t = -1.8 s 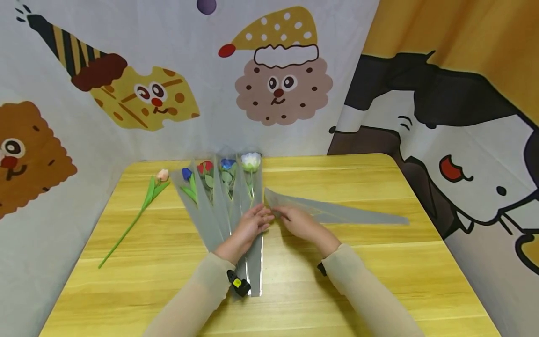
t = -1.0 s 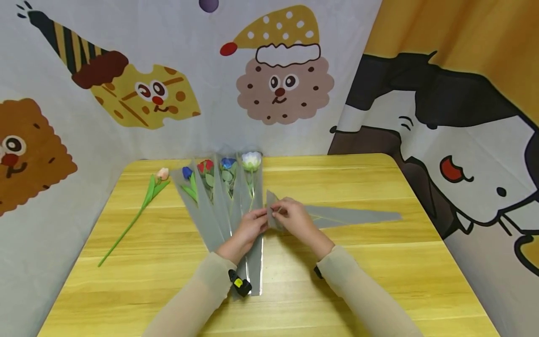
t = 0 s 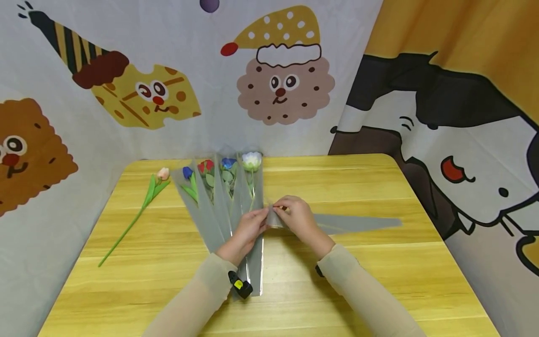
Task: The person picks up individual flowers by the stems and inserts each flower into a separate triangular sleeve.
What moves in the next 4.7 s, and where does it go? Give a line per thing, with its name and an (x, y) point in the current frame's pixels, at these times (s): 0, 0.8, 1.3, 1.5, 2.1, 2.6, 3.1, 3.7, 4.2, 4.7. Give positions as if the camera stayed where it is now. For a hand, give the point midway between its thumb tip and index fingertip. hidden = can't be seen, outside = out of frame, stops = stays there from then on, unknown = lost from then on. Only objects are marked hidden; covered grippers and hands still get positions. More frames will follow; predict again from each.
left hand: (271, 211) (271, 210) (271, 211) (271, 211) (267, 210) (267, 212) (261, 212) (256, 207) (205, 204) (128, 222)
right hand: (274, 208) (274, 206) (272, 207) (273, 206) (271, 207) (271, 209) (275, 206) (278, 204) (288, 202) (288, 203)

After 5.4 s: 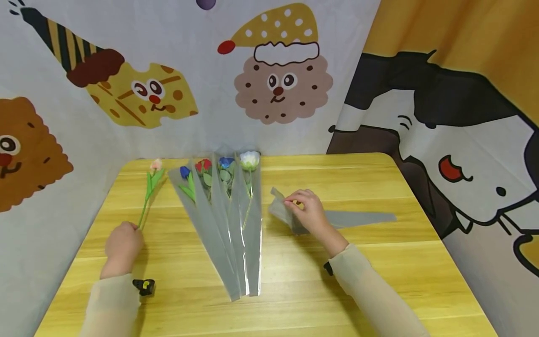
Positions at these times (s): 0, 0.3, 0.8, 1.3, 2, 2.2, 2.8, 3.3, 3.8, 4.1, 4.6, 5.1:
pale pink tulip: (146, 203) (137, 176) (176, 174) (192, 173) (193, 180) (195, 181) (208, 178) (219, 184) (221, 190) (223, 190) (235, 195) (249, 206)
gray triangular flower sleeve: (328, 219) (328, 219) (325, 220) (322, 220) (321, 221) (321, 221) (319, 218) (316, 217) (316, 213) (317, 212) stops
left hand: (134, 231) (149, 210) (205, 197) (235, 190) (239, 192) (241, 193) (248, 197) (255, 201) (252, 197) (249, 196) (254, 198) (258, 204)

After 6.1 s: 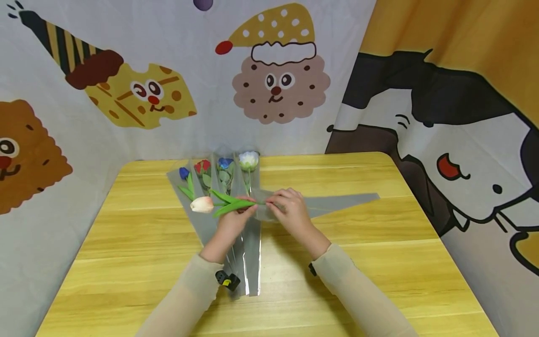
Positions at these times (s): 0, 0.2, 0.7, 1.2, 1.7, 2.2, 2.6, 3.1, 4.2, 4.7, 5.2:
pale pink tulip: (253, 203) (255, 203) (259, 202) (263, 201) (263, 198) (265, 198) (273, 200) (278, 201) (283, 202) (289, 201) (293, 203)
left hand: (258, 205) (258, 205) (256, 204) (241, 199) (229, 189) (230, 191) (241, 197) (248, 200) (234, 195) (239, 197) (243, 199)

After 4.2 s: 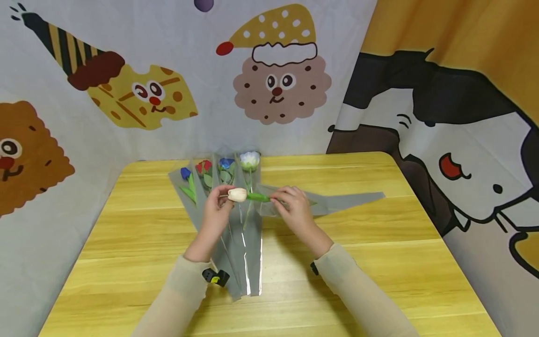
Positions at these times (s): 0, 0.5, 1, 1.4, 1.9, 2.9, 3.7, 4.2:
pale pink tulip: (283, 201) (289, 201) (294, 202) (297, 202) (294, 202) (307, 202) stops
left hand: (235, 194) (240, 196) (243, 199) (245, 201) (243, 199) (258, 206) (257, 218) (259, 212)

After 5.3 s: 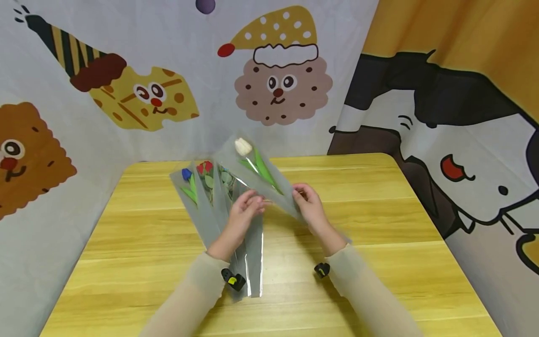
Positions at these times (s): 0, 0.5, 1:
gray triangular flower sleeve: (280, 192) (275, 203) hidden
right hand: (294, 190) (285, 199) unknown

